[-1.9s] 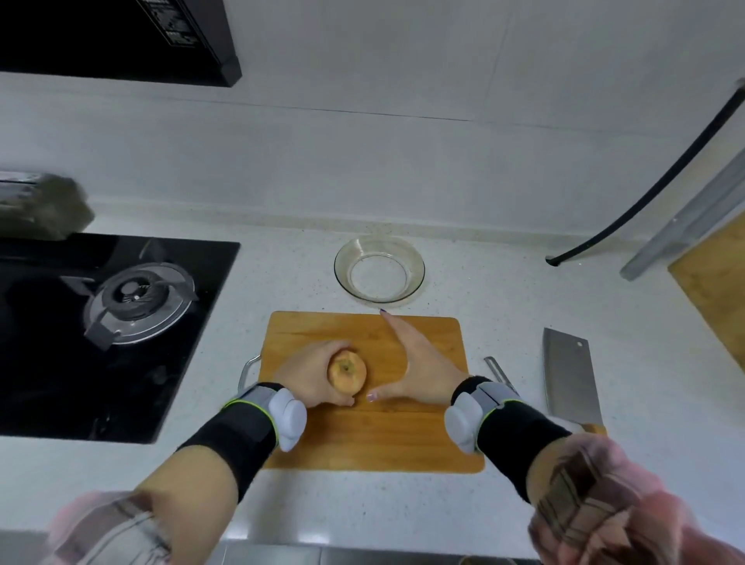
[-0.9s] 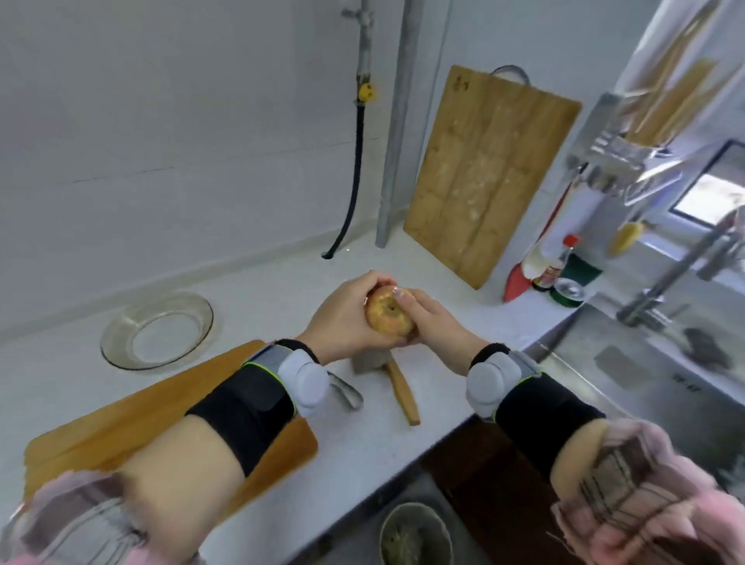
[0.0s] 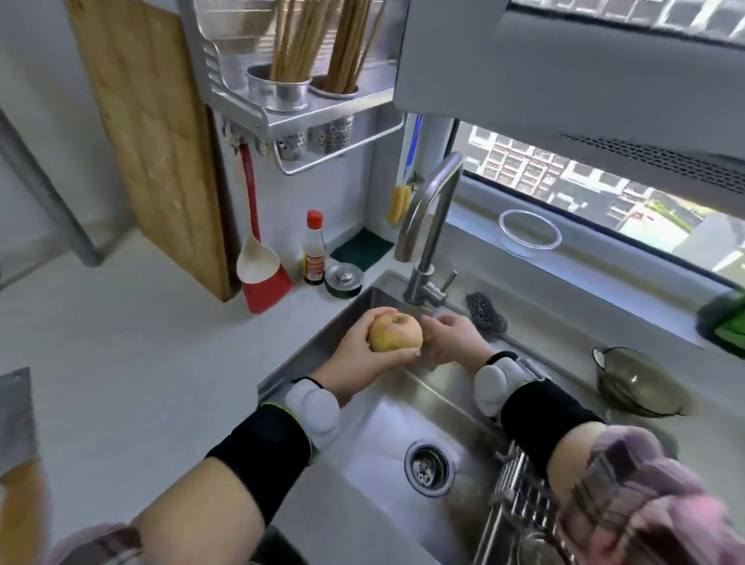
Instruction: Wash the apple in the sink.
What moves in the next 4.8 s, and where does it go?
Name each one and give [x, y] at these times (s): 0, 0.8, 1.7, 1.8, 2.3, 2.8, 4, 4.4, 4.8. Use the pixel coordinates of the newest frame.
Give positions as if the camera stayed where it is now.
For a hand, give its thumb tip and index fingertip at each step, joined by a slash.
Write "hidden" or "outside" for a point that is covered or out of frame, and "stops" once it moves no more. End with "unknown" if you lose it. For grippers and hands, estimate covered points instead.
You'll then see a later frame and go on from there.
yellow-red apple: [396, 333] [402, 322] [392, 325] [392, 327] hidden hidden [377, 349] [381, 358] [381, 361]
left hand: [418, 356]/[402, 316] [395, 294]/[404, 305] [385, 304]/[396, 308] [384, 308]/[394, 309] [372, 332]/[383, 329] [379, 332]/[388, 332] [384, 333]/[385, 336] [379, 331]/[387, 334] [361, 328]/[377, 340]
right hand: [422, 317]/[425, 335] [447, 279]/[441, 291] [446, 288]/[442, 298] [442, 292]/[457, 295] [372, 334]/[367, 331] [375, 328]/[367, 330] [385, 327]/[365, 349] [378, 335]/[368, 339] [385, 337]/[375, 335]

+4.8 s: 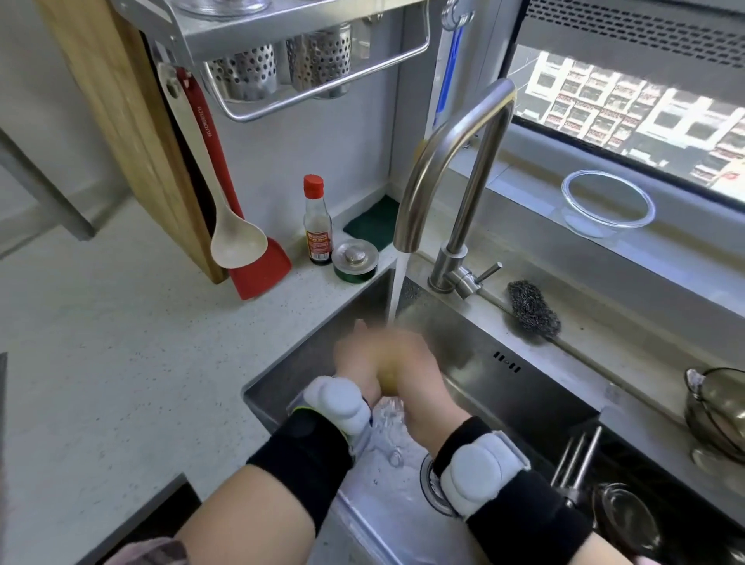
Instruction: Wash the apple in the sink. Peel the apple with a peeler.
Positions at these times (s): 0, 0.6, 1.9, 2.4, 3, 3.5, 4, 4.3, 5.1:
yellow-red apple: [388, 367] [390, 354] [401, 357] [396, 355] [421, 384] [408, 395] [388, 386] [171, 367] outside
left hand: [367, 322]/[386, 339] [387, 332]/[395, 336] [389, 326]/[397, 335] [389, 334]/[391, 337] [378, 358]/[382, 377] [373, 374]/[383, 381] [356, 392]/[347, 365] [189, 410]/[163, 349] outside
right hand: [396, 337]/[383, 334] [380, 328]/[376, 323] [488, 285]/[499, 283] [456, 243]/[497, 243] [396, 385]/[412, 369] [388, 389]/[400, 381] [362, 375]/[373, 376] [143, 332]/[160, 346] outside

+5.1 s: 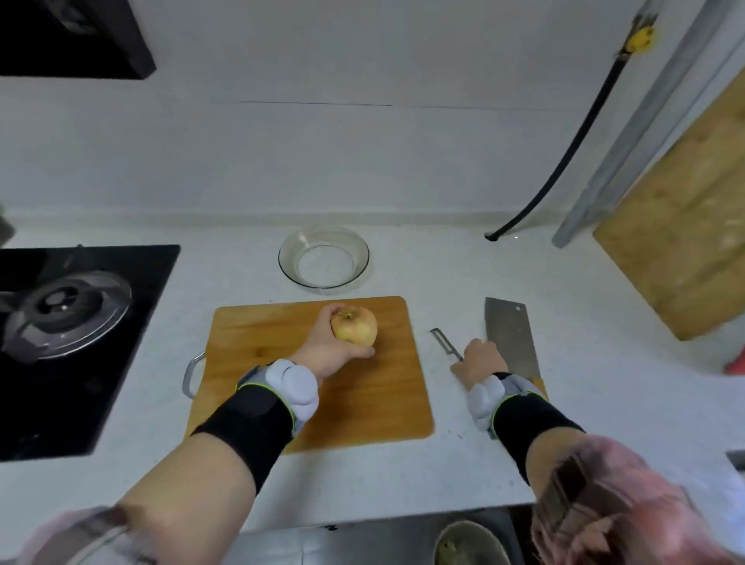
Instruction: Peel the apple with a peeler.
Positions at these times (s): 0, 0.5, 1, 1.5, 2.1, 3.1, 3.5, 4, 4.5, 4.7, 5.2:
yellow-red apple: [354, 326] [334, 316] [319, 316] [319, 331] [323, 336] [310, 346] [317, 342] [327, 339] [323, 343] [313, 341] [310, 338]
metal peeler: [452, 350] [405, 306] [338, 306] [333, 318] [336, 321] [334, 333] [332, 336] [357, 333] [341, 313] [351, 304] [331, 328]
left hand: [376, 350]/[352, 306] [352, 340]/[337, 296] [306, 288]/[327, 301] [296, 306]/[327, 315] [301, 310]/[320, 325] [289, 315]/[317, 327] [294, 310]/[308, 329] [309, 312]/[322, 325] [315, 311]/[329, 329] [298, 305]/[320, 330] [297, 302]/[318, 327]
right hand: [457, 365]/[469, 362] [404, 316]/[418, 311] [342, 319]/[349, 311] [337, 322]/[342, 327] [341, 324]/[347, 329] [340, 335]/[341, 340] [337, 337]/[343, 343] [359, 333]/[367, 342] [325, 327]/[341, 328] [353, 306]/[359, 326] [333, 323]/[349, 346]

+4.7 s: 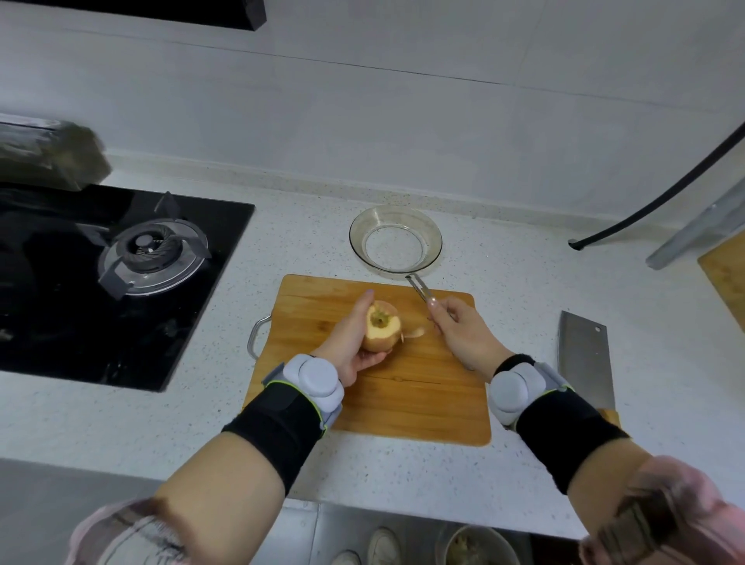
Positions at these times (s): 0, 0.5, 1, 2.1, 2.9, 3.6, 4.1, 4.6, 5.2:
yellow-red apple: [381, 326] [379, 323] [384, 332] [386, 324] [370, 312] [373, 317] [372, 323] [364, 321] [365, 326]
metal peeler: [426, 296] [405, 318] [423, 306] [410, 297] [391, 307] [392, 307] [408, 304] [380, 316] [406, 310]
left hand: [372, 288]/[388, 317] [372, 285]/[388, 313] [371, 299]/[389, 331] [380, 290]/[373, 310] [358, 278]/[377, 299] [367, 291]/[382, 301] [365, 292]/[379, 314] [345, 286]/[363, 312] [351, 293]/[362, 321]
right hand: [428, 298]/[430, 320] [407, 313]/[420, 340] [426, 302]/[432, 330] [392, 303]/[408, 320] [393, 307]/[399, 332] [395, 306]/[402, 332] [407, 305]/[419, 331] [380, 314]/[390, 335] [406, 312]/[418, 338]

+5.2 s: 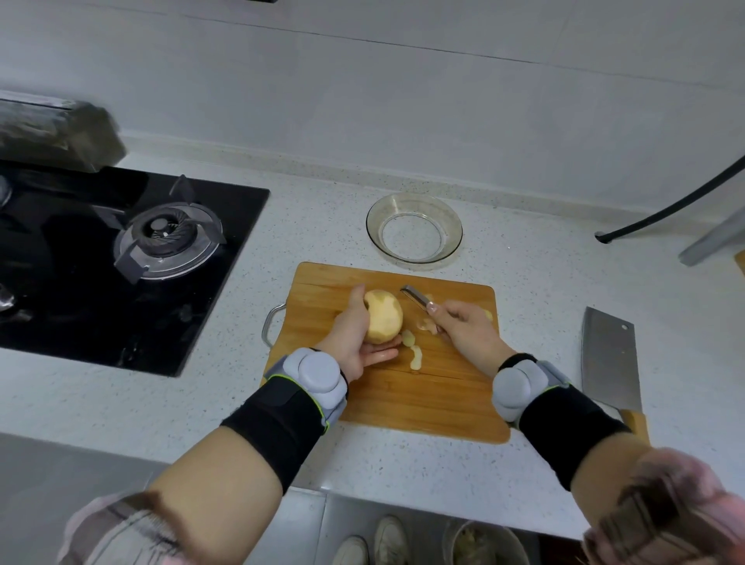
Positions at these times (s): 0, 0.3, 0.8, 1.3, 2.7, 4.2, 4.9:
metal peeler: [425, 302] [402, 306] [416, 308] [391, 307] [390, 307] [411, 308] [412, 302]
left hand: [368, 283]/[378, 312] [380, 278]/[398, 308] [385, 291]/[398, 319] [365, 304]/[383, 322] [364, 285]/[381, 299] [369, 278]/[371, 300] [388, 288]/[402, 305]
right hand: [425, 304]/[437, 331] [401, 308]/[410, 335] [420, 307]/[428, 333] [396, 307]/[404, 331] [392, 307]/[399, 330] [413, 309]/[424, 332] [412, 303]/[421, 326]

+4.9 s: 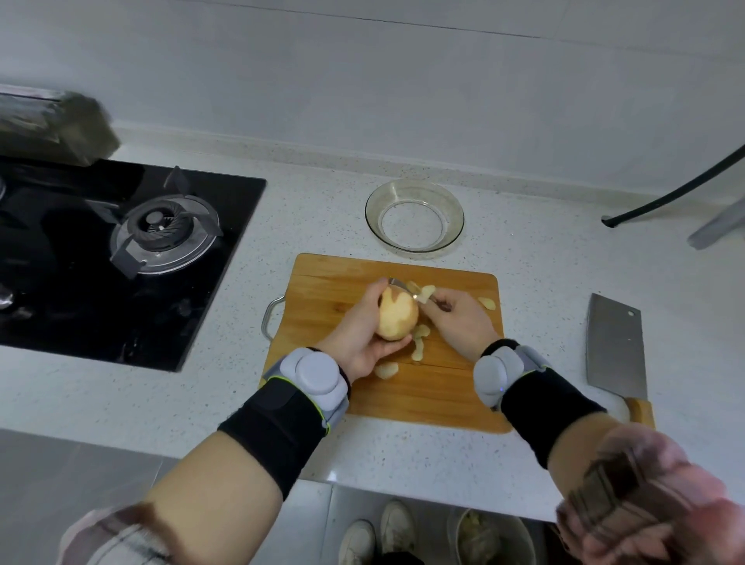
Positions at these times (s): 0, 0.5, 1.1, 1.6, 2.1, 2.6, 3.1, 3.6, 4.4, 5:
yellow-red apple: [396, 313] [383, 306] [385, 303] [385, 300] [381, 303] [383, 303] stops
metal peeler: [412, 294] [398, 301] [402, 297] [425, 292] [401, 288] [402, 288] [405, 285] [400, 294] [408, 290] [405, 289]
left hand: [387, 279]/[402, 297] [372, 274]/[385, 292] [373, 269]/[393, 289] [374, 266]/[378, 291] [372, 275]/[397, 298] [374, 269]/[396, 289] [383, 274]/[398, 294] [372, 275]/[391, 297] [379, 275]/[386, 287] [375, 276]/[389, 291]
right hand: [413, 294]/[422, 317] [399, 302]/[410, 325] [403, 298]/[412, 322] [423, 293]/[435, 321] [406, 289]/[412, 312] [404, 293]/[413, 319] [408, 290]/[416, 314] [402, 294]/[417, 323] [410, 290]/[423, 320] [408, 291]/[420, 316]

